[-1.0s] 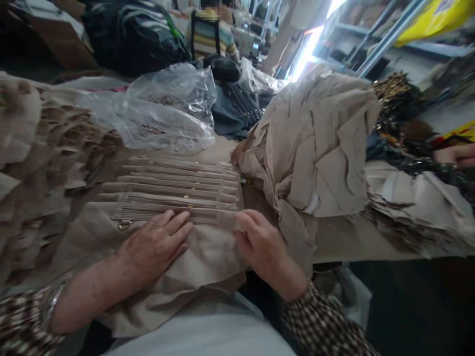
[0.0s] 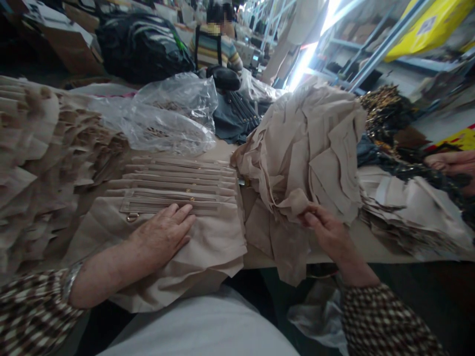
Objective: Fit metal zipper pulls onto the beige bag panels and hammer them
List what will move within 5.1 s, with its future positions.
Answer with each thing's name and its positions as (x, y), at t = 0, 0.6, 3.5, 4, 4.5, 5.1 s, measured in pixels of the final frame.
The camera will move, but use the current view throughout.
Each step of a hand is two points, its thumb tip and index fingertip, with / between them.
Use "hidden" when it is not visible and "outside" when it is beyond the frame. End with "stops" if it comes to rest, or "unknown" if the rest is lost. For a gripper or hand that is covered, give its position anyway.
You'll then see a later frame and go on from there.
beige zippered bag panel: (286, 242) (286, 234) (167, 281) (184, 264) (174, 251) (174, 250)
right hand: (308, 216)/(306, 212) (323, 257)/(304, 241) (163, 213)/(154, 203) (202, 217)/(213, 221) (207, 217)/(210, 218) (314, 201)/(311, 202)

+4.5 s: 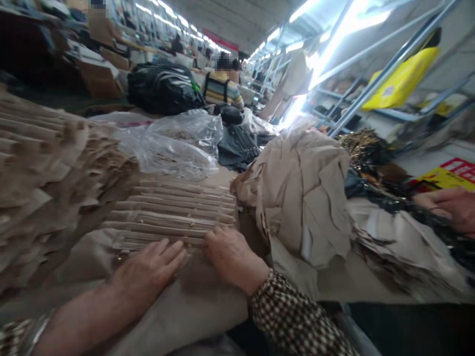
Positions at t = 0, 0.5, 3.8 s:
beige zippered bag panel: hidden (307, 211) (163, 347)
left hand: (166, 266)/(186, 256) (168, 267)/(186, 256) (122, 277)/(101, 291)
right hand: (206, 246)/(209, 246) (310, 232)/(306, 233) unknown

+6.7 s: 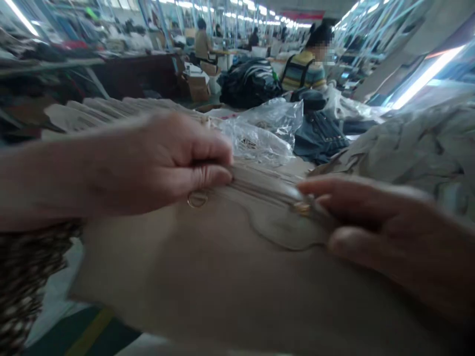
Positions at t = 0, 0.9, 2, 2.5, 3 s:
beige zippered bag panel: hidden (244, 259) (242, 239) (242, 239) hidden
beige zippered bag panel: hidden hidden outside outside (226, 267)

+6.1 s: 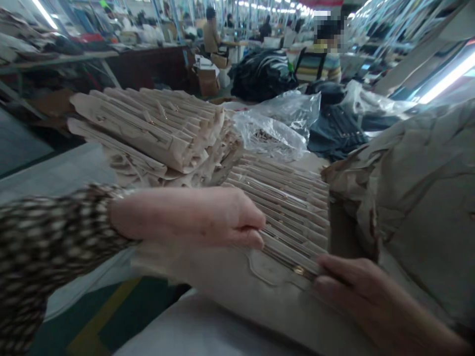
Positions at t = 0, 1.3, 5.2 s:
beige zippered bag panel: (249, 280) (248, 201) (248, 201)
left hand: (263, 243)/(240, 245) (258, 236)/(273, 224) unknown
right hand: (314, 277)/(320, 293) (304, 174)/(304, 178) (283, 157)/(279, 159)

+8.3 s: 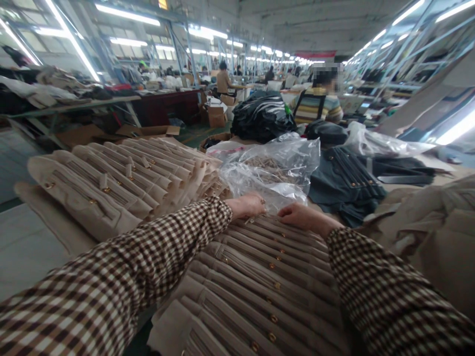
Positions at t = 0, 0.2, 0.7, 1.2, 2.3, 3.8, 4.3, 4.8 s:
bunch of metal zipper pulls with beige tabs: (254, 216) (259, 214) (258, 214) (261, 222) hidden hidden (253, 216) (274, 218)
left hand: (273, 206)/(266, 209) (272, 216)/(270, 217) (285, 210)/(275, 214) (275, 223)/(273, 223) (271, 228)/(271, 231) (265, 223)/(266, 226) (272, 214)/(266, 214) (283, 209)/(285, 216)
right hand: (280, 221)/(277, 222) (267, 205)/(268, 206) (276, 207)/(278, 206) (281, 223)/(280, 224) (290, 235)/(283, 239) (283, 231)/(278, 233) (284, 222)/(278, 224) (264, 231)/(262, 226)

